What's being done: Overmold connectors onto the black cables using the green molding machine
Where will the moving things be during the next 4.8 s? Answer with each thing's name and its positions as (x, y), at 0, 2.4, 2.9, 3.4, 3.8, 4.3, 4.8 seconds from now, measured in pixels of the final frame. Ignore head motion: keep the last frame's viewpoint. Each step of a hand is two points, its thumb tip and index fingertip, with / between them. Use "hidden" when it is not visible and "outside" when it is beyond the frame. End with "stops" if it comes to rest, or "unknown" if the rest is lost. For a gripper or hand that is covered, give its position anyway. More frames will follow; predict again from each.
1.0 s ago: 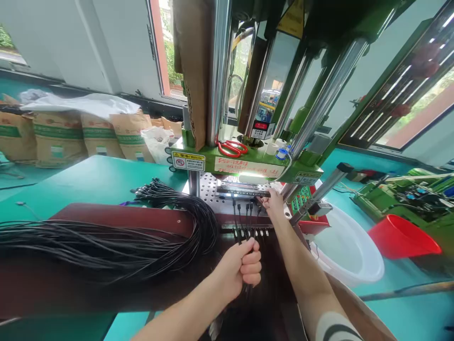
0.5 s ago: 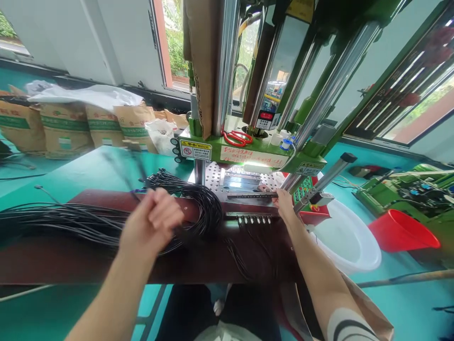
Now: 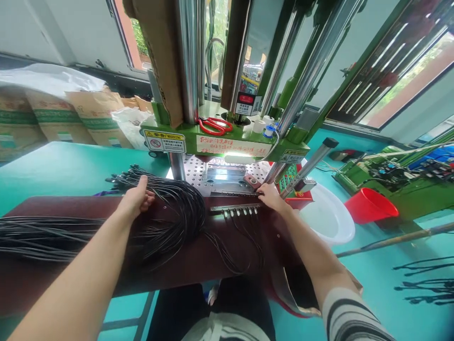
small bunch of black cables: (241, 237) (236, 194) (233, 194) (230, 196) (231, 195) (231, 203) (229, 201)
metal connector fixture bar: (236, 207) (235, 176) (231, 175) (229, 176) (230, 176) hidden hidden
left hand: (146, 178)/(152, 195) (227, 171)/(230, 172) (217, 174)/(214, 168) unknown
right hand: (261, 197)/(256, 194) (242, 164)/(242, 163) (242, 170)/(240, 173) (241, 168)/(239, 167) (237, 170)/(234, 168) (235, 169)/(232, 169) (232, 168)/(228, 170)

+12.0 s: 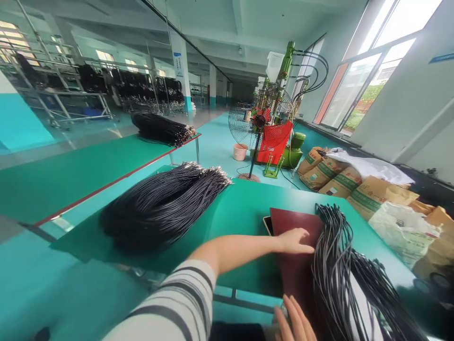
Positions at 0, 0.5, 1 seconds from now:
large bundle of black cables with molded plugs: (344, 284) (357, 318) (357, 318)
left hand: (315, 253)/(310, 236) (136, 239)/(157, 201) (131, 232)/(150, 210)

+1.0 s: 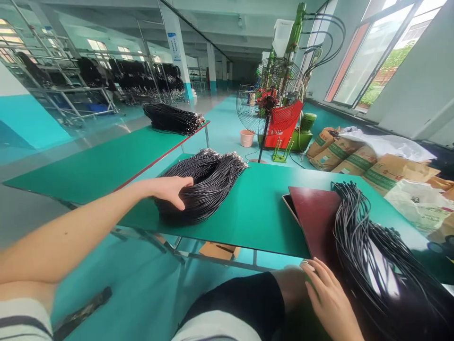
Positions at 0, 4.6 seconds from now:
large bundle of black cables with bare metal plugs: (199, 189) outside

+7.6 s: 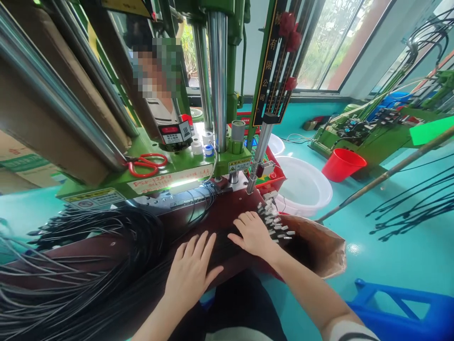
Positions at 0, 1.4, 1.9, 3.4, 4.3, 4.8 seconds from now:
small bunch of black cables: (202, 205) (202, 205) (202, 205) (202, 205) (202, 205) (202, 192)
large bundle of black cables with bare metal plugs: (181, 265) (150, 266) stops
left hand: (218, 263)/(215, 235) (182, 216)/(181, 211) (183, 216)/(182, 210) (183, 216)/(183, 211) (181, 206)/(179, 197) (192, 181)/(191, 181)
right hand: (228, 233)/(232, 222) (237, 223)/(232, 220) stops

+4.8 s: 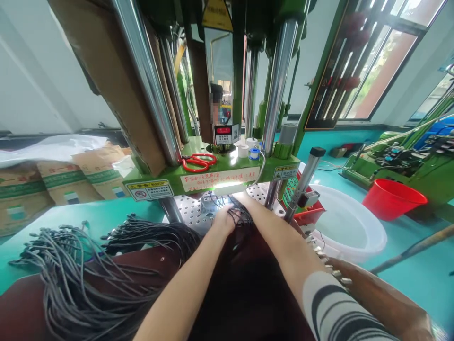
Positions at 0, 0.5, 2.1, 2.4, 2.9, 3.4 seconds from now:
small bunch of black cables: (240, 218) (233, 215) (237, 221) (226, 261) (62, 263) (113, 245)
metal connector fixture bar: (226, 202) (222, 199) (228, 197) (223, 205) (245, 225) (248, 232)
left hand: (232, 206)/(232, 205) (236, 209)/(236, 205) (241, 203)/(241, 206) (238, 241)/(239, 257) (90, 224)/(109, 222) (141, 214)/(133, 229)

